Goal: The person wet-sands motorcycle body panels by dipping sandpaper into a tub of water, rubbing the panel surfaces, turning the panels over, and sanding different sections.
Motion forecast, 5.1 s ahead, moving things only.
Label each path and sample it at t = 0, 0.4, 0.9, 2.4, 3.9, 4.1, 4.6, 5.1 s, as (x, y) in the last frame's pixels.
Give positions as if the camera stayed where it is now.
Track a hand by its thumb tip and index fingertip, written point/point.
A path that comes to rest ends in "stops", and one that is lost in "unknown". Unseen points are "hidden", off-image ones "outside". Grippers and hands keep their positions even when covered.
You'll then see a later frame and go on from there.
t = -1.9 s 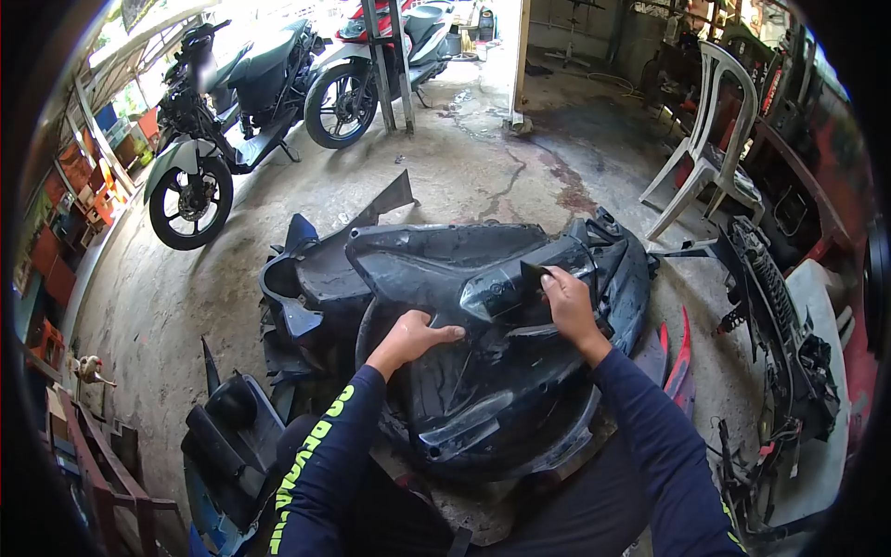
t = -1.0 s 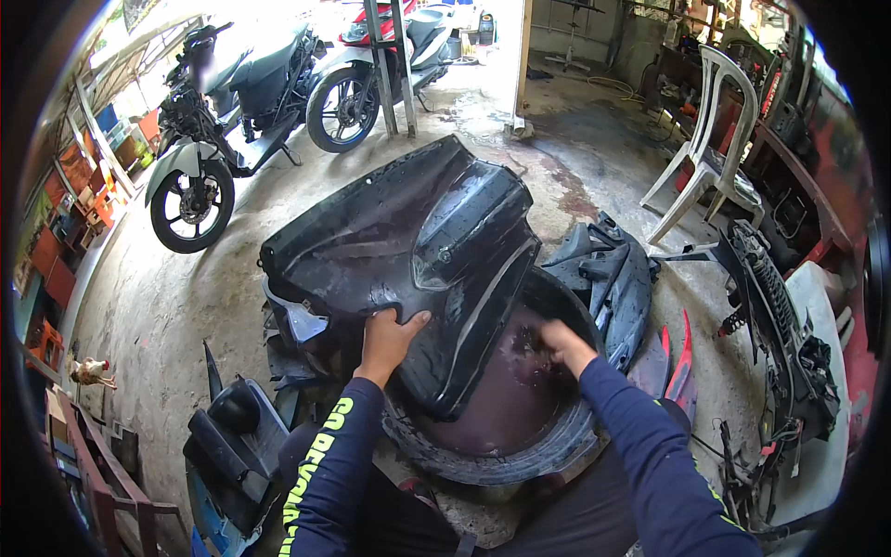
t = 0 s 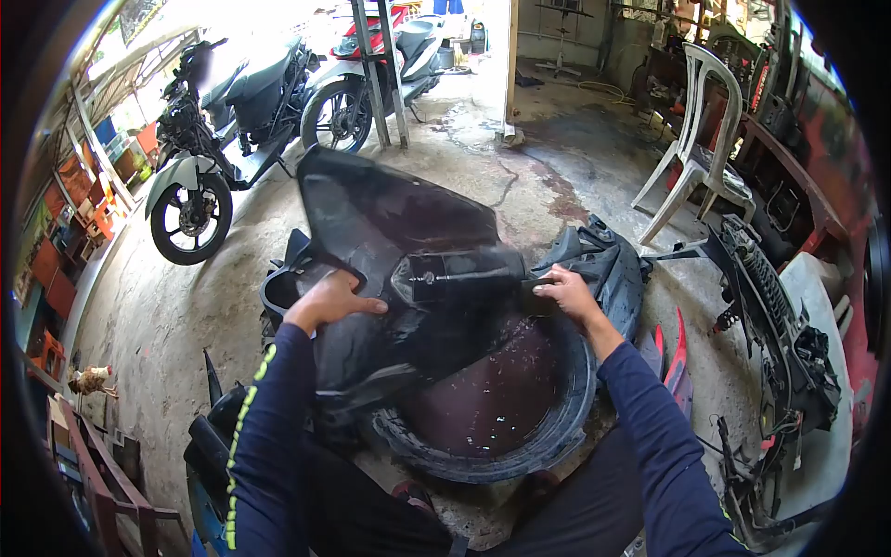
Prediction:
black motorcycle front panel: (411, 285) (441, 250) (451, 285) (453, 289) (446, 285) stops
small dark piece of sandpaper: (536, 294) (526, 338) (498, 396) (477, 319) (446, 290) (445, 288) (442, 290) (456, 267)
left hand: (387, 303)/(344, 299) (398, 247)/(383, 218) (459, 271)/(457, 249) (482, 373)/(479, 372) (500, 373)/(448, 323) stops
right hand: (537, 286)/(539, 278) (523, 322)/(521, 322) (498, 374)/(494, 376) (493, 325)/(482, 310) (453, 300)/(448, 286) (453, 299)/(446, 286) (452, 298)/(442, 287) (454, 289)/(448, 279)

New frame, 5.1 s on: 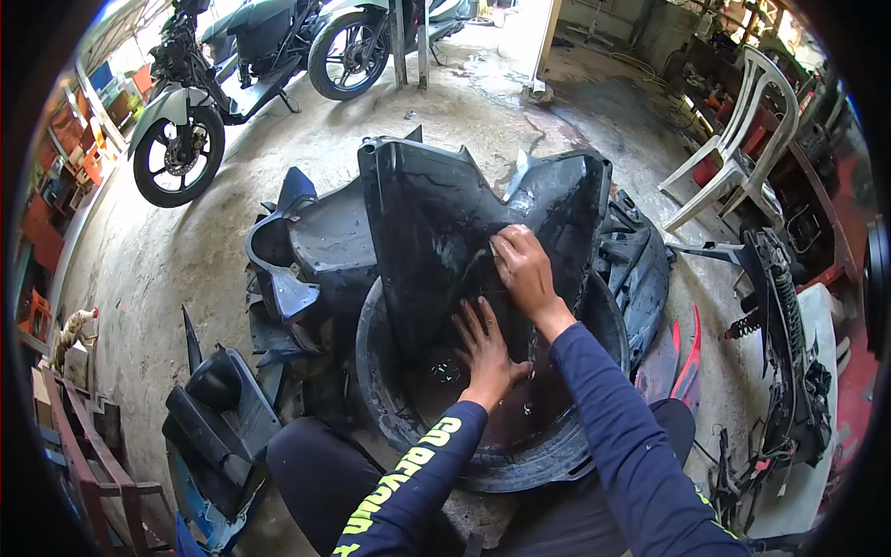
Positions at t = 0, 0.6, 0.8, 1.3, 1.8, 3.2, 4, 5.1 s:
small dark piece of sandpaper: (498, 234) (482, 261) (470, 272) (502, 231) (500, 235) (475, 267) (502, 235) (498, 242)

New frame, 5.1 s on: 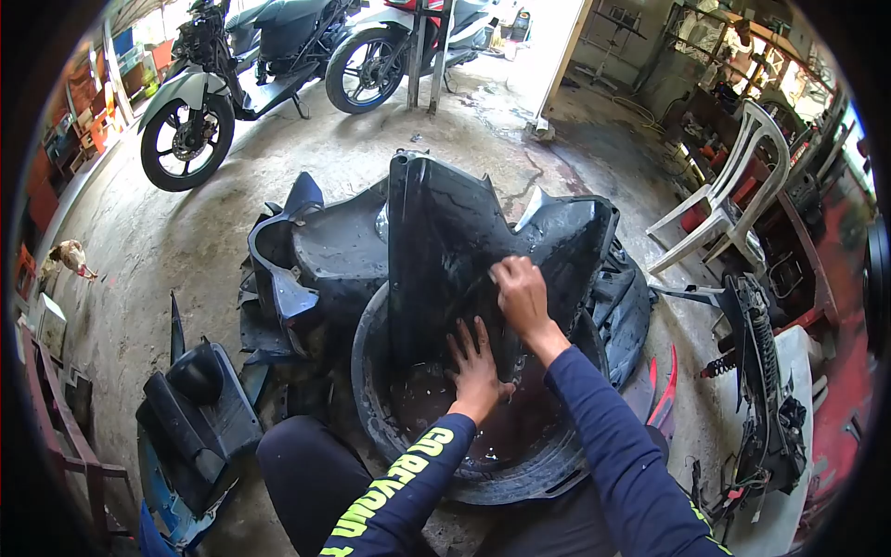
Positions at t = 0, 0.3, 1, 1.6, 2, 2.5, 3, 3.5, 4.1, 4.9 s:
small dark piece of sandpaper: (497, 269) (496, 267) (504, 286) (507, 285) (503, 284) (527, 282) (501, 285) (508, 274) stops
right hand: (499, 280)/(493, 273) (499, 278)/(494, 271) (507, 298)/(500, 280) (512, 308)/(501, 267) (511, 305)/(493, 268) (531, 292)/(521, 265) (508, 291)/(504, 266) (504, 292)/(509, 268) (498, 288)/(500, 267) (498, 288)/(499, 274)

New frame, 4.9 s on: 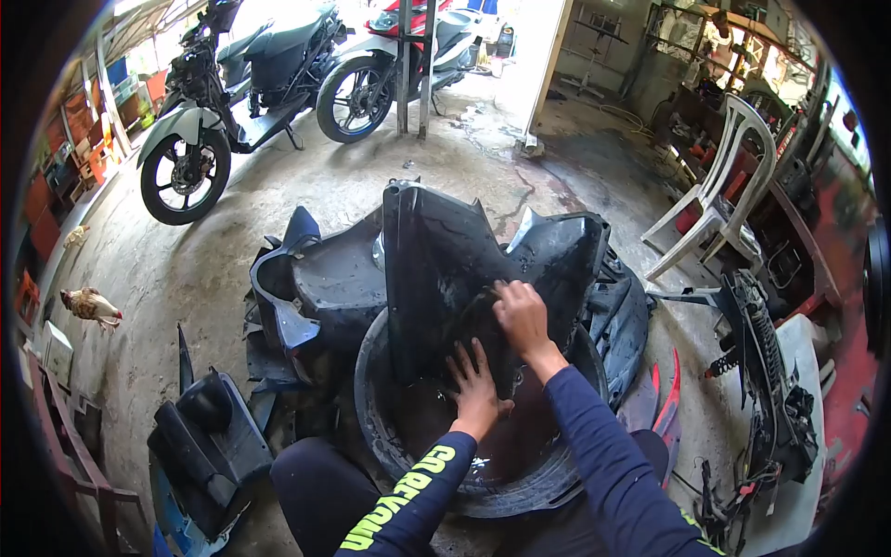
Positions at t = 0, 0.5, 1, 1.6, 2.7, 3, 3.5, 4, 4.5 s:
small dark piece of sandpaper: (496, 290) (477, 299) (497, 284) (500, 287) (486, 299) (495, 292) (497, 289) (481, 304) (505, 288)

